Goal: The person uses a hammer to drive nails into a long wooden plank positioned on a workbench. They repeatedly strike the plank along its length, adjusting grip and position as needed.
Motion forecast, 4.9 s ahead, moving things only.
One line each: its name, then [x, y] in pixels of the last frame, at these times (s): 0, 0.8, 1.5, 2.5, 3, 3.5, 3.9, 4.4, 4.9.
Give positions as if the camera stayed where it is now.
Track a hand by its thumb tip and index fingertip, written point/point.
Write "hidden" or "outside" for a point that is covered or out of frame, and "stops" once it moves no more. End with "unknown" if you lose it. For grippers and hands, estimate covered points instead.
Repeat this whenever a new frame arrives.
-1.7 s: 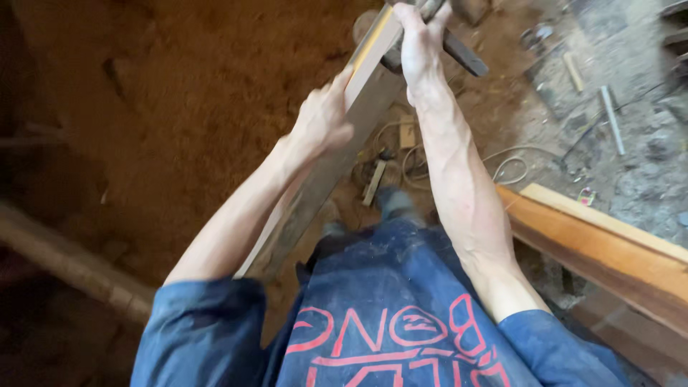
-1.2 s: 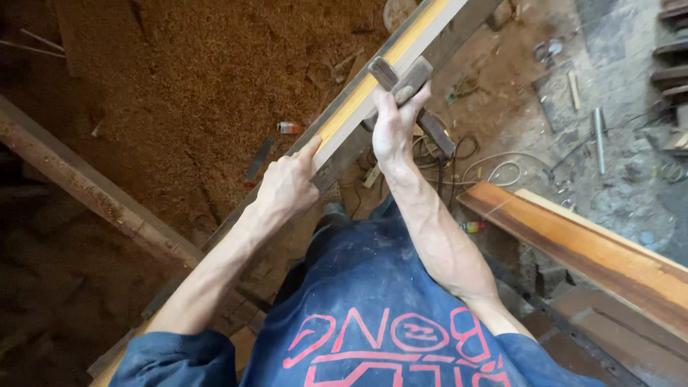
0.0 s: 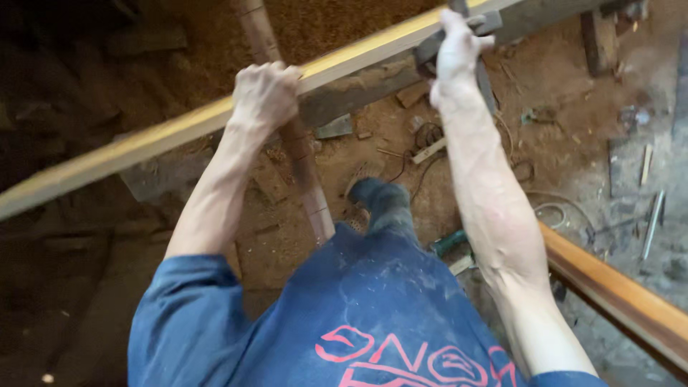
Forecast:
long yellowish wooden plank: [339, 67] [380, 75] [345, 117] [300, 144] [305, 155] [314, 172] [314, 184] [333, 172] [428, 159]
wooden marking gauge: [460, 41] [405, 90] [403, 105] [339, 139] [363, 139] [345, 165] [316, 184] [331, 179] [475, 162]
left hand: [284, 83]/[289, 81] [335, 82]/[335, 83] [205, 156]/[199, 152] [222, 169]/[211, 164] [213, 198]/[220, 180] [244, 215]/[254, 184] [237, 229]/[255, 196] [241, 220]/[259, 190] [286, 222]/[302, 193]
right hand: [450, 13]/[484, 29] [385, 63]/[413, 74] [387, 83]/[415, 93] [310, 118]/[371, 129] [337, 127]/[389, 128] [314, 167]/[360, 164] [287, 173]/[339, 174] [308, 170]/[355, 170] [429, 159]/[474, 162]

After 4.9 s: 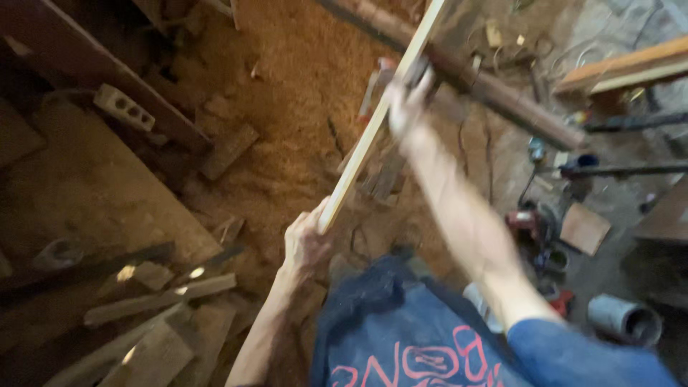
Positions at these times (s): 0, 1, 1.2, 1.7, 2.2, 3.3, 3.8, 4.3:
long yellowish wooden plank: [385, 105] [340, 107] [333, 108] [409, 127] [380, 195] [487, 129] [487, 129] hidden
wooden marking gauge: [417, 77] [415, 192] [438, 220] [419, 256] [496, 305] [562, 178] [509, 161] [491, 106]
left hand: [333, 231]/[326, 203] [319, 189]/[299, 160] [307, 182]/[286, 155] [362, 238]/[361, 202] [384, 299]/[381, 267] [600, 193]/[596, 183] [573, 163]/[563, 162] [552, 143]/[546, 143]
right hand: [386, 105]/[416, 78] [406, 197]/[425, 180] [431, 226]/[451, 215] [415, 250]/[429, 239] [491, 321]/[512, 292] [575, 176]/[578, 174] [521, 152]/[522, 151] [536, 123]/[541, 116]

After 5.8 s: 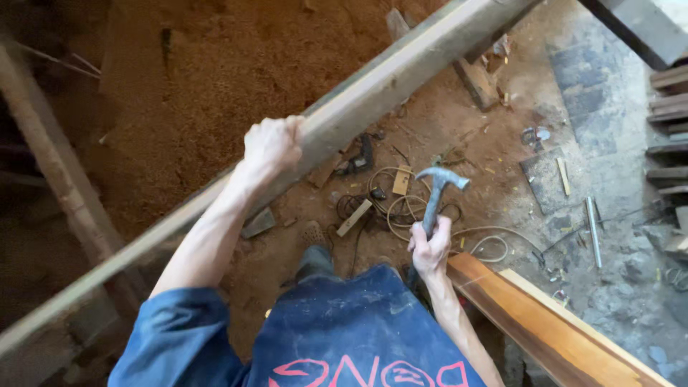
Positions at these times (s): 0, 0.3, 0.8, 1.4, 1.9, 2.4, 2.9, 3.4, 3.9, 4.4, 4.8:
long yellowish wooden plank: [306, 134] [303, 125] [312, 130] [313, 128] [332, 112] [351, 102] [354, 110] [352, 112] [369, 98] [384, 89] [350, 120]
claw hammer: [434, 202] [425, 139] [393, 82] [409, 82] [532, 25] [473, 44] [499, 37] outside [565, 12] outside [485, 47]
left hand: [292, 150]/[298, 128] [304, 115]/[301, 104] [326, 104]/[328, 108] [327, 106]/[329, 109] [338, 103]/[338, 99] [350, 96]/[346, 97] [354, 101]/[350, 97] [359, 104]/[353, 98] [369, 97]/[360, 96] [374, 95]/[365, 90] [380, 84]/[378, 82]
right hand: [417, 226]/[425, 222] [423, 149]/[417, 145] [408, 89]/[407, 93] [422, 93]/[426, 97] [478, 60]/[472, 70] [474, 56]/[471, 70] [478, 52]/[481, 63] [522, 38]/[514, 50] [510, 31]/[508, 51] [580, 27]/[548, 42] [489, 63]/[482, 73]

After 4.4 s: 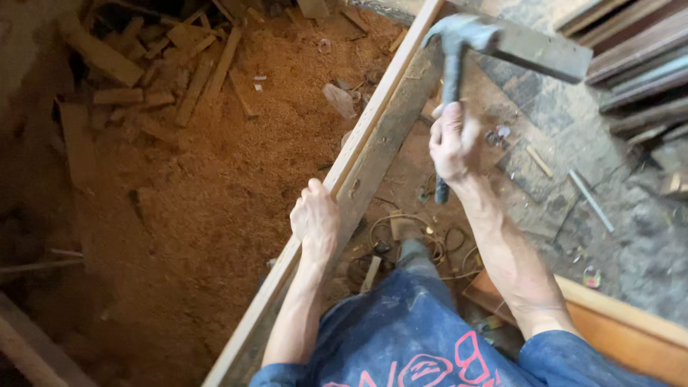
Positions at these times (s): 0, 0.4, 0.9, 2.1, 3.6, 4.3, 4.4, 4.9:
long yellowish wooden plank: [333, 188] [314, 225] [326, 221] [325, 203] [331, 209] [299, 261] [294, 262] [265, 302]
claw hammer: [453, 86] [396, 140] [437, 106] [472, 13] [439, 93] [371, 216] [345, 223] [339, 254]
left hand: [327, 194]/[318, 194] [328, 182]/[326, 183] [335, 181]/[331, 178] [348, 172]/[333, 173] [338, 177]/[333, 172] [294, 267]/[279, 281] [297, 264]/[280, 276] [251, 309]/[253, 311]
right hand: [461, 105]/[444, 117] [407, 146]/[407, 151] [435, 132]/[431, 144] [477, 34]/[463, 57] [444, 112]/[433, 127] [376, 234]/[375, 226] [365, 236]/[369, 231] [355, 288]/[355, 272]

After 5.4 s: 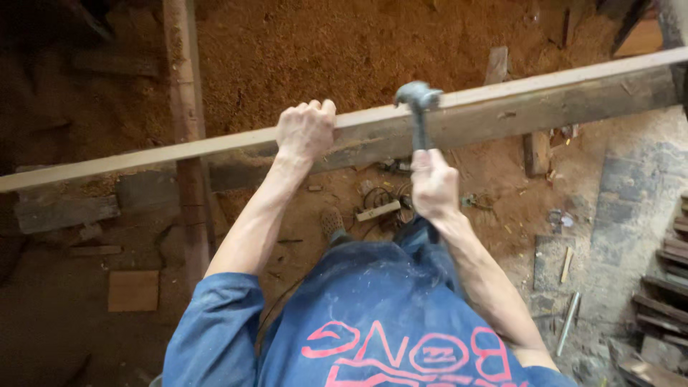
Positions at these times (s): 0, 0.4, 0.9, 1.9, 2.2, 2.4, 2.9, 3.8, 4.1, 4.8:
long yellowish wooden plank: [349, 120] [345, 120] [325, 110] [273, 116] [263, 110] [256, 117] [252, 120] [250, 109] [252, 116] [228, 124]
claw hammer: [420, 134] [392, 146] [375, 129] [355, 103] [282, 132] [316, 114] [288, 128] [256, 137] [198, 140] [204, 147]
left hand: [323, 112]/[322, 118] [327, 113]/[324, 114] [262, 105]/[264, 110] [217, 106]/[211, 113] [199, 107]/[185, 114] [207, 117]/[183, 112] [189, 110]/[191, 111] [163, 121]/[153, 112] [162, 124]/[149, 112] [122, 138]/[106, 127]
right hand: [426, 149]/[424, 156] [391, 153]/[392, 166] [373, 141]/[374, 158] [350, 140]/[343, 155] [286, 156]/[299, 168] [299, 165]/[299, 174] [267, 167]/[267, 175] [234, 178]/[233, 187] [202, 168]/[208, 185] [186, 195]/[195, 193]

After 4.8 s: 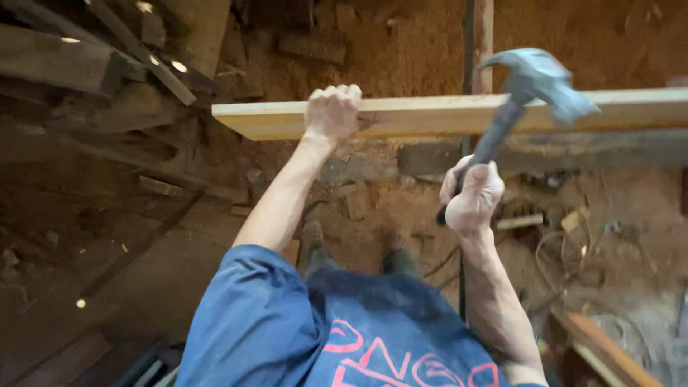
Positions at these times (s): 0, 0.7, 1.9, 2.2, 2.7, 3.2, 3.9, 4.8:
long yellowish wooden plank: [462, 114] [468, 112] [426, 117] [423, 126] [423, 130] [422, 122] [468, 124] [458, 134]
claw hammer: [498, 131] [401, 139] [338, 148] [321, 151] [340, 141] [374, 128] [385, 154] [412, 244]
left hand: [358, 111]/[349, 100] [344, 113]/[339, 103] [293, 128]/[278, 115] [296, 128]/[281, 114] [302, 127]/[288, 110] [302, 125]/[287, 110] [294, 127]/[279, 112] [390, 131]/[386, 103]
right hand: [472, 170]/[453, 171] [403, 164]/[398, 184] [344, 176]/[350, 194] [332, 176]/[340, 193] [335, 173]/[339, 191] [332, 174]/[335, 190] [387, 187]/[385, 205] [401, 263]/[385, 275]

